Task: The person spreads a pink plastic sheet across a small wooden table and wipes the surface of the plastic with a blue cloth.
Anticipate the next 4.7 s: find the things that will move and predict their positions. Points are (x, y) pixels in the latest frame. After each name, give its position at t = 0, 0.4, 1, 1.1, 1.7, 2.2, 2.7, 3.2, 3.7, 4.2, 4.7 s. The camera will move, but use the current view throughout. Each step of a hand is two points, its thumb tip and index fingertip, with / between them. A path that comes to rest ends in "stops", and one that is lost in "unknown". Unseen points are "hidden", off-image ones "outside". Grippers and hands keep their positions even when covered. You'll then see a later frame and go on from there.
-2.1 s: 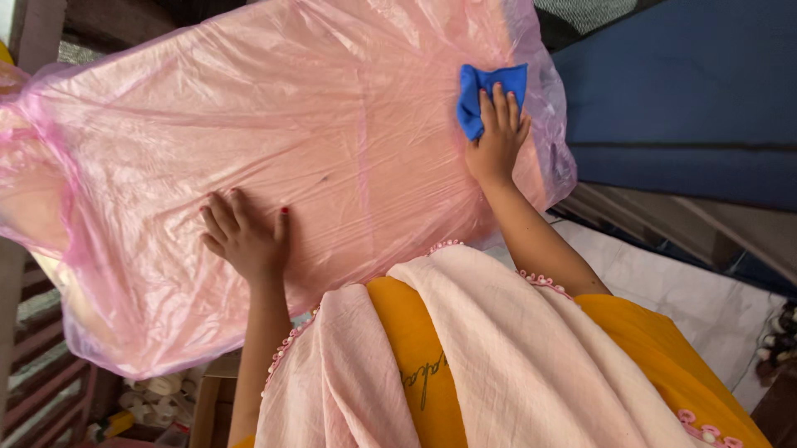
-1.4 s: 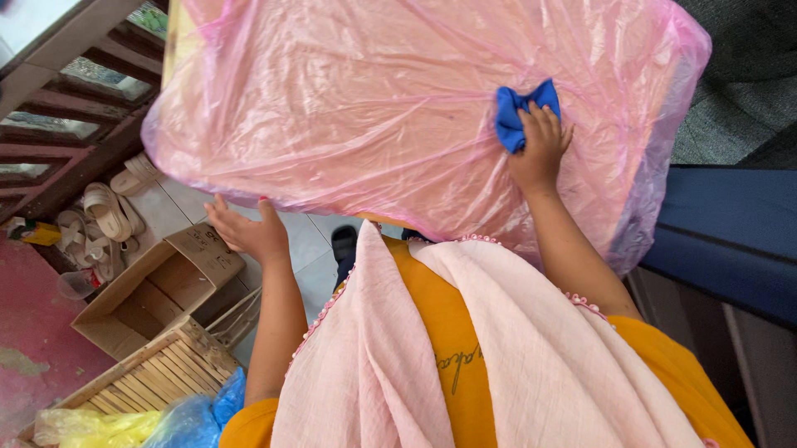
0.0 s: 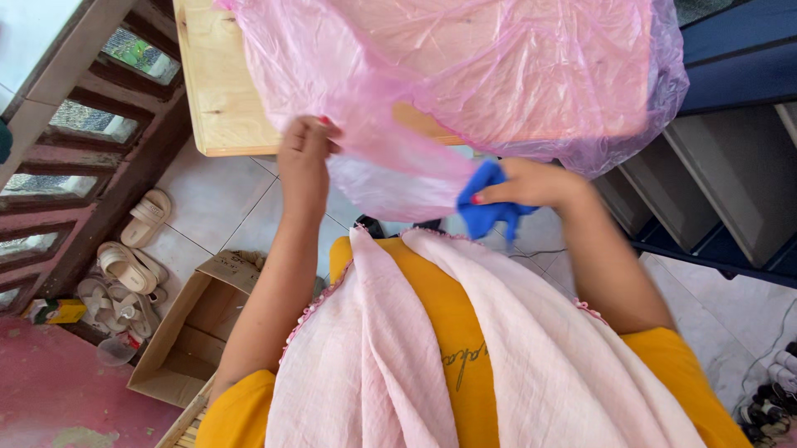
pink plastic sheet: (455, 75) (465, 39) (475, 8) (475, 4) (449, 15) (444, 6) (457, 24) (437, 7) (406, 32) (407, 38) (409, 29)
blue cloth: (489, 203) (653, 134) outside (492, 24) (600, 35) (646, 53) (608, 78) (575, 40) (476, 61) (508, 103) (559, 18)
left hand: (321, 124)/(329, 126) (389, 76)/(367, 55) (426, 78)/(403, 44) (431, 76)/(418, 39) (440, 87)/(415, 41) (440, 87)/(411, 40) (435, 86)/(403, 42) (434, 104)/(428, 86) (168, 162)/(174, 157) (334, 121)/(306, 74) (317, 100)/(289, 41)
right hand: (478, 203)/(471, 199) (643, 135)/(639, 136) outside (516, 42)/(519, 10) (579, 66)/(593, 38) (627, 65)/(634, 44) (589, 96)/(594, 80) (581, 65)/(585, 34) (481, 96)/(477, 60) (484, 133)/(492, 101) (534, 50)/(543, 8)

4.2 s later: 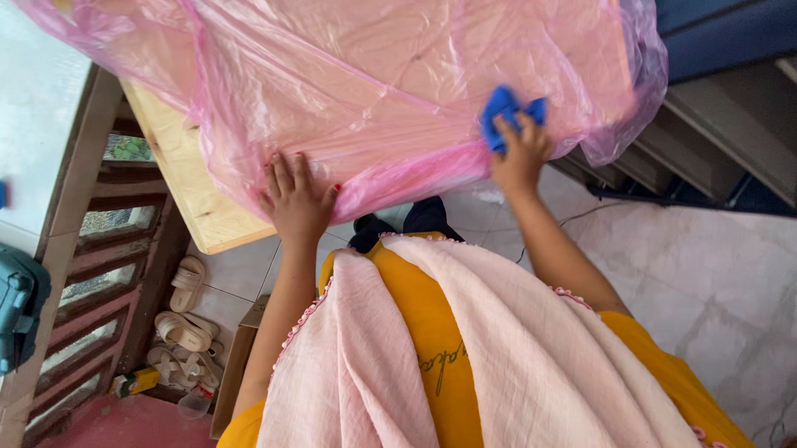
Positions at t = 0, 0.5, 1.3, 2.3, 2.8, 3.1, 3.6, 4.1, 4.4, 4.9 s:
pink plastic sheet: (386, 81) (387, 68) (353, 66) (360, 97) (352, 92) (356, 98) (351, 90) (337, 92) (353, 94) (362, 94)
blue cloth: (508, 117) (542, 11) outside (451, 55) (443, 134) (528, 48) (448, 46) (435, 41) (478, 102) (363, 137)
left hand: (337, 189)/(298, 154) (316, 175)/(274, 129) (323, 163)/(278, 149) (256, 248)/(211, 254) (335, 189)/(299, 177) (331, 196)/(296, 188) (327, 197)/(289, 189) (279, 171)/(232, 164) (314, 195)/(265, 187) (316, 151)/(274, 134)
right hand: (490, 152)/(490, 120) (522, 50)/(522, 7) (581, 33)/outside (459, 86)/(454, 49) (453, 153)/(437, 127) (510, 79)/(519, 43) (448, 77)/(442, 57) (441, 83)/(426, 43) (472, 138)/(458, 103) (388, 157)/(365, 147)

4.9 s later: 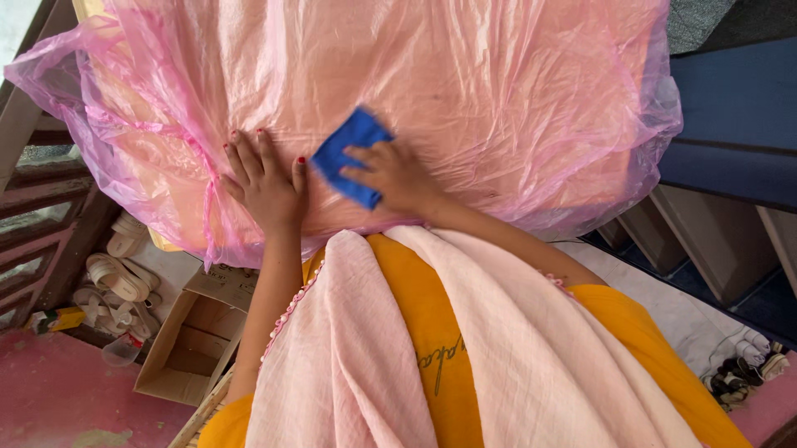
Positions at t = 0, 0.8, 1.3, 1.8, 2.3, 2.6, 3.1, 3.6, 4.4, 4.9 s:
pink plastic sheet: (361, 112) (367, 104) (367, 102) (361, 123) (370, 115) (383, 123) (381, 134) (387, 147) (392, 129) (382, 122)
blue cloth: (354, 156) (380, 82) (309, 89) (362, 151) (409, 120) (598, 97) (509, 110) (401, 131) (557, 5) (631, 6)
left hand: (301, 158)/(259, 132) (299, 169)/(256, 140) (257, 167)/(202, 142) (265, 218)/(208, 199) (281, 189)/(237, 157) (263, 194)/(215, 171) (341, 155)/(294, 127) (341, 153)/(291, 135) (344, 152)/(298, 128) (339, 149)/(294, 125)
right hand: (375, 181)/(354, 167) (382, 120)/(366, 92) (336, 125)/(318, 93) (364, 193)/(349, 158) (421, 155)/(414, 125) (562, 118)/(585, 101) (493, 151)/(494, 120) (422, 163)/(409, 142) (529, 64)/(543, 29) (568, 45)/(598, 6)

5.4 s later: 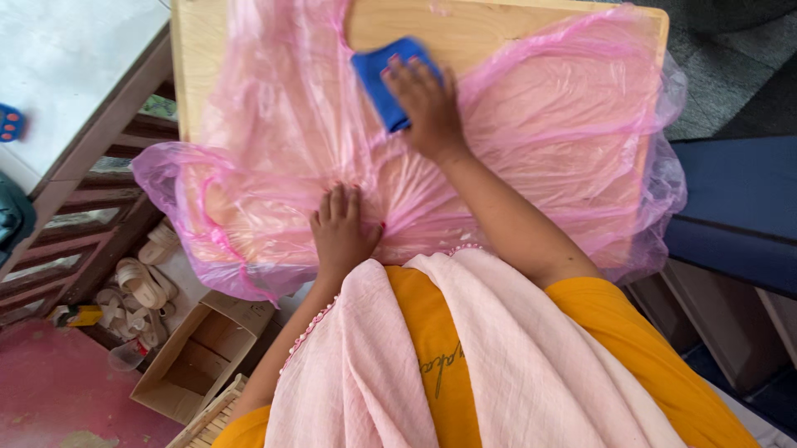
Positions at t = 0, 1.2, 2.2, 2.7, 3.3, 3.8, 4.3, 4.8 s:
pink plastic sheet: (411, 168) (413, 176) (412, 188) (397, 183) (420, 182) (416, 189) (392, 198) (381, 198)
blue cloth: (395, 81) (459, 147) (565, 108) (413, 88) (371, 162) (533, 108) (376, 155) (359, 175)
left hand: (377, 224)/(352, 186) (311, 184)/(280, 157) (319, 179)/(284, 151) (315, 178)/(280, 151) (317, 174)/(281, 144) (313, 173)/(276, 145) (305, 215)/(262, 190) (187, 284)/(213, 270)
right hand: (404, 112)/(393, 73) (448, 179)/(440, 149) (541, 134)/(550, 104) (402, 137)/(400, 106) (386, 206)/(366, 175) (530, 134)/(535, 109) (390, 190)/(370, 158) (359, 203)/(350, 163)

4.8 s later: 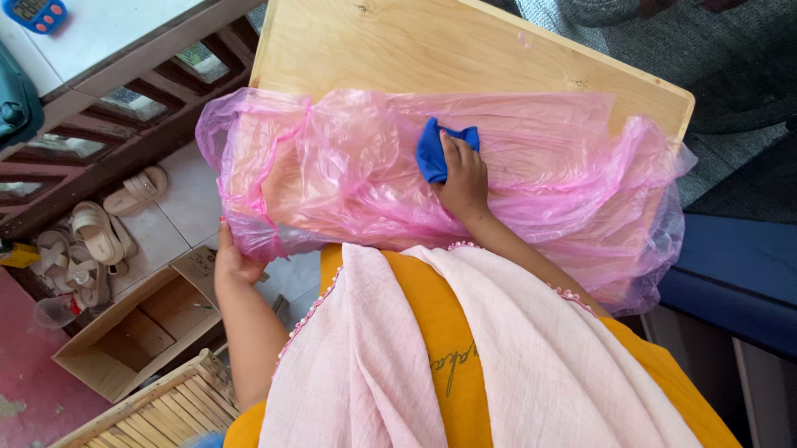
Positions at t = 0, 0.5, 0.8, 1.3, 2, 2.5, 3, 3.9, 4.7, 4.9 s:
pink plastic sheet: (448, 180) (443, 187) (478, 180) (525, 163) (517, 152) (513, 148) (524, 158) (531, 168) (549, 164) (545, 150)
blue cloth: (443, 149) (461, 147) (615, 151) (683, 197) (392, 95) (451, 90) (418, 120) (505, 136) (458, 94) (478, 77)
left hand: (225, 223)/(250, 216) (200, 220)/(198, 211) (234, 152)/(230, 132) (384, 61)/(371, 39) (379, 166)/(341, 128) (378, 162)/(346, 127) (381, 142)/(354, 99) (392, 152)/(377, 109) (404, 141)/(396, 106) (404, 138)/(396, 102)
right hand: (432, 178)/(442, 135) (459, 160)/(466, 136) (601, 160)/(632, 140) (674, 194)/(698, 176) (413, 126)/(395, 108) (441, 124)/(433, 93) (422, 148)/(410, 127) (507, 145)/(506, 125) (459, 132)/(448, 100) (465, 111)/(461, 82)

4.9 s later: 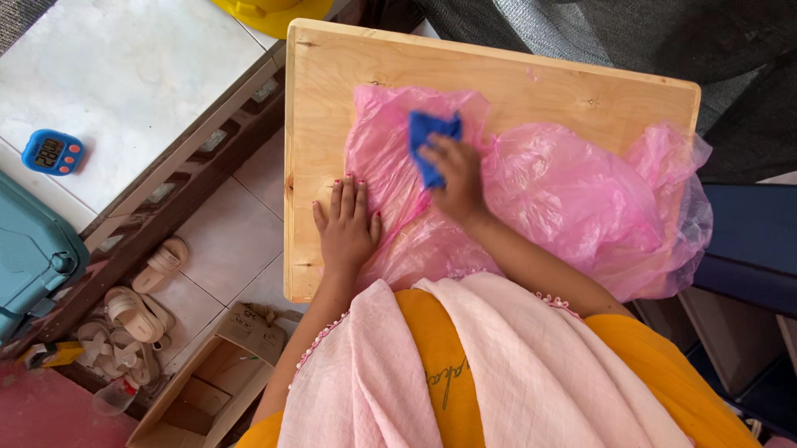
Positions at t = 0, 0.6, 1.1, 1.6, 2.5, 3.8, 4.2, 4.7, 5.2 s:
pink plastic sheet: (517, 199) (512, 195) (449, 217) (477, 210) outside (432, 87) (435, 99) (524, 128) (487, 113)
blue cloth: (432, 144) (472, 129) (675, 237) (616, 215) outside (541, 198) (556, 213) (511, 278) (733, 164)
left hand: (376, 214)/(360, 183) (365, 211)/(353, 182) (264, 210)/(239, 204) (368, 223)/(366, 233) outside (335, 190)/(321, 184) (336, 227)/(333, 218) (459, 252)/(470, 230) (362, 148)/(365, 146)
right hand: (428, 178)/(417, 154) (492, 133)/(482, 121) (695, 200)/(697, 192) (610, 198)/(616, 179) outside (524, 187)/(537, 156) (549, 189)/(560, 160) (498, 250)/(475, 220) (711, 162)/(728, 144)

